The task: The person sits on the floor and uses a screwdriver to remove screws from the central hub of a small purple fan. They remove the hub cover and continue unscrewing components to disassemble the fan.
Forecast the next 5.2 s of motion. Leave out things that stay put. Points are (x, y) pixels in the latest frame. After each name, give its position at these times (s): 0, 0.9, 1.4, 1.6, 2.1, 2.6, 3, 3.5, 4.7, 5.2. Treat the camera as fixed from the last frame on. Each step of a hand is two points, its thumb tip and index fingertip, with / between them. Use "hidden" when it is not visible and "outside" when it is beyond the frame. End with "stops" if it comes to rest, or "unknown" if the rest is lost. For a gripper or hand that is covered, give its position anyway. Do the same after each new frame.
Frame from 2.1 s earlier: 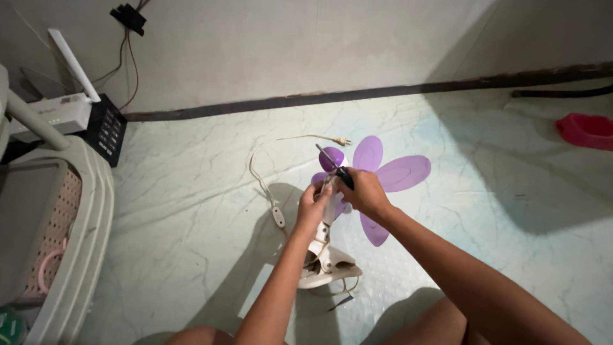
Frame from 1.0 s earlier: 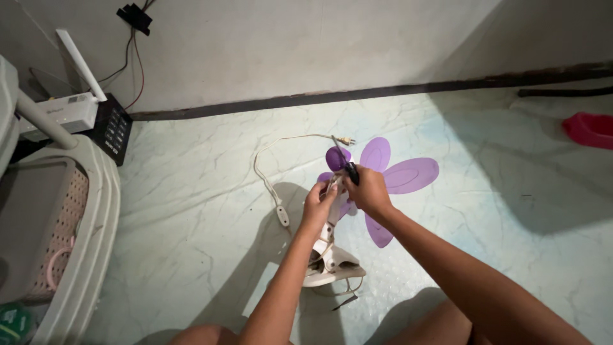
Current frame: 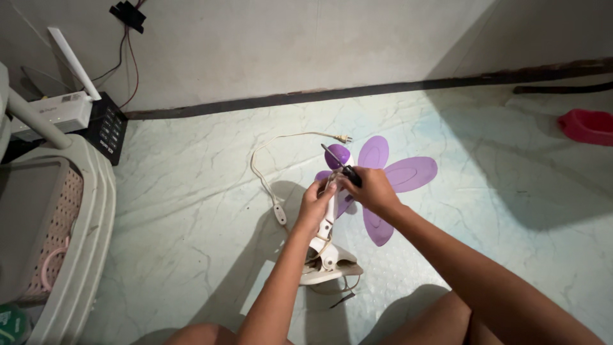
small purple and white clip fan: (337, 203) (338, 206) (338, 206) (338, 207) (338, 205) (333, 204) (329, 210) (336, 213) (344, 220) (362, 219)
black-handled screwdriver: (346, 170) (344, 186) (345, 171) (341, 186) (347, 173) (359, 161) (370, 176) (377, 189) (282, 180) (378, 213)
long metal screw: hidden hidden hidden hidden hidden (346, 167) (354, 190) hidden (257, 206) (257, 206)
left hand: (333, 185)/(333, 180) (334, 186)/(336, 184) (340, 192)/(335, 182) (340, 192)/(337, 186) (339, 190)/(329, 181) (331, 188)/(321, 184) (333, 187)/(327, 182) (339, 192)/(337, 185) (336, 197)/(340, 196) (350, 189)/(356, 187)
right hand: (342, 182)/(350, 183) (352, 191)/(352, 183) (344, 183)/(348, 179) (346, 190)/(349, 182) (342, 182)/(346, 188) (352, 171)/(352, 169) (360, 181)/(358, 182) (365, 187)/(359, 188) (274, 188)/(273, 183) (364, 213)/(366, 190)

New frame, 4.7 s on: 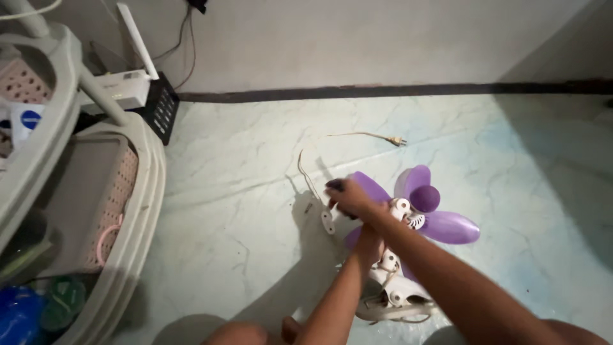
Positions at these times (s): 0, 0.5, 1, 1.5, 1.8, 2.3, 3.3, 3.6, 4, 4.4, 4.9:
small purple and white clip fan: (397, 235) (423, 241) (438, 233) (444, 234) (442, 235) (432, 245) (444, 248) (419, 230) (463, 237) (460, 237) (456, 234)
black-handled screwdriver: (335, 184) (444, 239) (470, 229) (476, 230) (475, 230) (494, 238) (531, 218) (511, 223) (543, 219) (529, 224) (520, 229)
left hand: (391, 209)/(395, 209) (412, 205)/(418, 203) (418, 200)/(428, 200) (439, 206)/(441, 201) (435, 204)/(438, 204) (431, 207)/(437, 217) (439, 221)/(446, 217) (411, 197)/(415, 188) (470, 205)/(470, 196) (468, 203)/(469, 195) (463, 201)/(460, 196)
right hand: (326, 191)/(325, 186) (429, 236)/(433, 210) (452, 231)/(451, 207) (471, 226)/(453, 208) (465, 229)/(451, 212) (501, 251)/(501, 239) (545, 232)/(540, 215) (554, 228)/(545, 214) (569, 230)/(580, 213) (544, 239)/(559, 220) (529, 245)/(539, 236)

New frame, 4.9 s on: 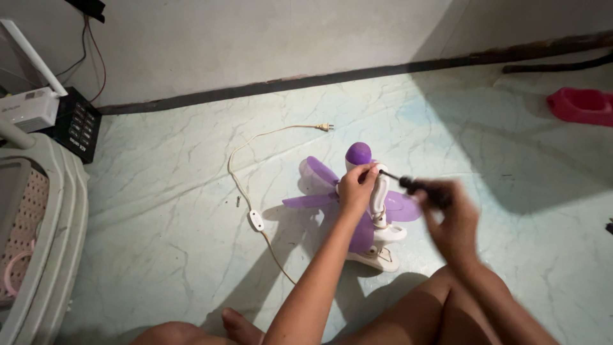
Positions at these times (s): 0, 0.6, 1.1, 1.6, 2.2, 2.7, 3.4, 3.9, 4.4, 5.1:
small purple and white clip fan: (374, 200) (369, 202) (340, 205) (329, 208) (335, 212) (334, 206) (318, 231) (319, 231) (319, 228) (322, 225)
black-handled screwdriver: (407, 183) (432, 161) (375, 171) (344, 194) (370, 198) (402, 241) (370, 266) (355, 267) (356, 261) (354, 252)
left hand: (374, 169)/(372, 165) (368, 173)/(372, 167) (318, 155)/(325, 174) (310, 164)/(318, 173) (320, 187)/(327, 184) (328, 176)/(326, 194) (304, 213)/(321, 235) (309, 213)/(326, 236) (311, 211)/(328, 229) (312, 214)/(327, 220)
right hand: (415, 196)/(421, 186) (463, 143)/(468, 146) (403, 166)/(407, 162) (352, 204)/(368, 193) (385, 172)/(393, 171) (421, 262)/(404, 244) (380, 279)/(374, 262) (368, 276)/(358, 261) (371, 268)/(360, 253) (369, 257)/(356, 247)

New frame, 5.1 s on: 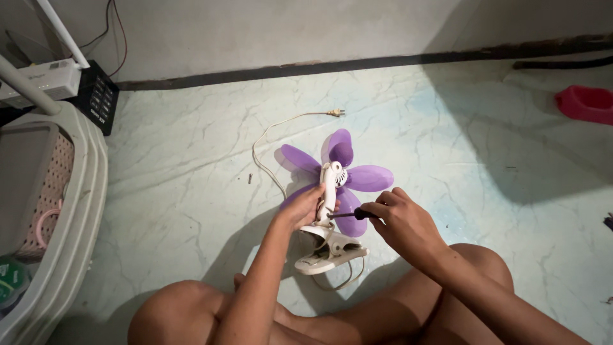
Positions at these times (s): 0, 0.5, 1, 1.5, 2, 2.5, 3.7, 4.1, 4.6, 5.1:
small purple and white clip fan: (330, 196) (331, 195) (330, 194) (329, 195) (329, 193) (331, 194) (330, 192) (329, 190) (326, 177) (325, 178)
black-handled screwdriver: (360, 214) (359, 212) (358, 212) (353, 212) (359, 218) (346, 211) (351, 210) (351, 209) (345, 192) (343, 191)
left hand: (322, 184)/(335, 192) (323, 184)/(337, 190) (326, 182)/(337, 189) (325, 182)/(331, 189) (325, 181)/(332, 189) (326, 182)/(333, 189) (330, 180)/(329, 184) (330, 180)/(332, 185) (321, 163)/(330, 173) (318, 165)/(329, 173)
right hand: (374, 219)/(363, 209) (372, 214)/(360, 205) (373, 214)/(360, 205) (365, 220)/(364, 209) (362, 212)/(372, 228) (369, 216)/(357, 207) (364, 220)/(360, 203) (368, 215)/(356, 196) (361, 195)/(347, 177) (353, 197)/(352, 180)

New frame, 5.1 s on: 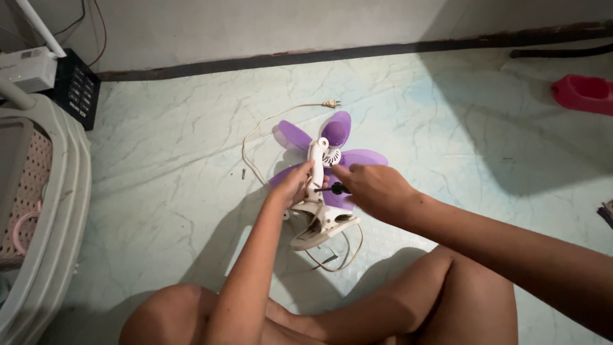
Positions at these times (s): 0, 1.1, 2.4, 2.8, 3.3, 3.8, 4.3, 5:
black-handled screwdriver: (337, 189) (334, 185) (333, 177) stops
right hand: (348, 194)/(346, 177) (345, 180)/(330, 173) (339, 167)/(344, 158) (341, 162)/(350, 161) (340, 164)/(346, 154) (343, 175)/(353, 163) (343, 170)/(346, 155) (342, 167)/(343, 161)

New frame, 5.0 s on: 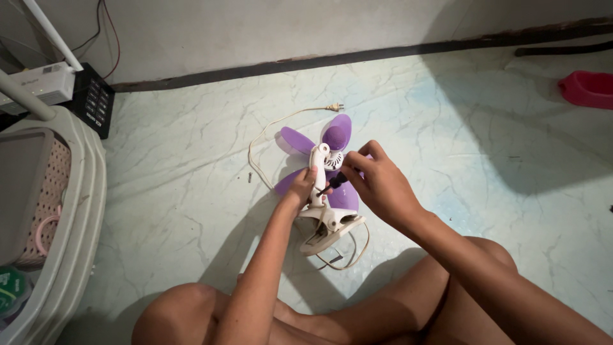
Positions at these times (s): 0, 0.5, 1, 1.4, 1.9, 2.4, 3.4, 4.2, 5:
black-handled screwdriver: (336, 182) (337, 184) (337, 181) (340, 181) (340, 180) (345, 188) (341, 182) (350, 176) hidden
right hand: (344, 170)/(345, 165) (349, 172)/(361, 157) (356, 178)/(344, 166) (353, 168)/(360, 167) (358, 171)/(355, 160) (351, 170)/(353, 168) (352, 171)/(358, 164) (366, 152)/(371, 149) (319, 195)/(326, 197)

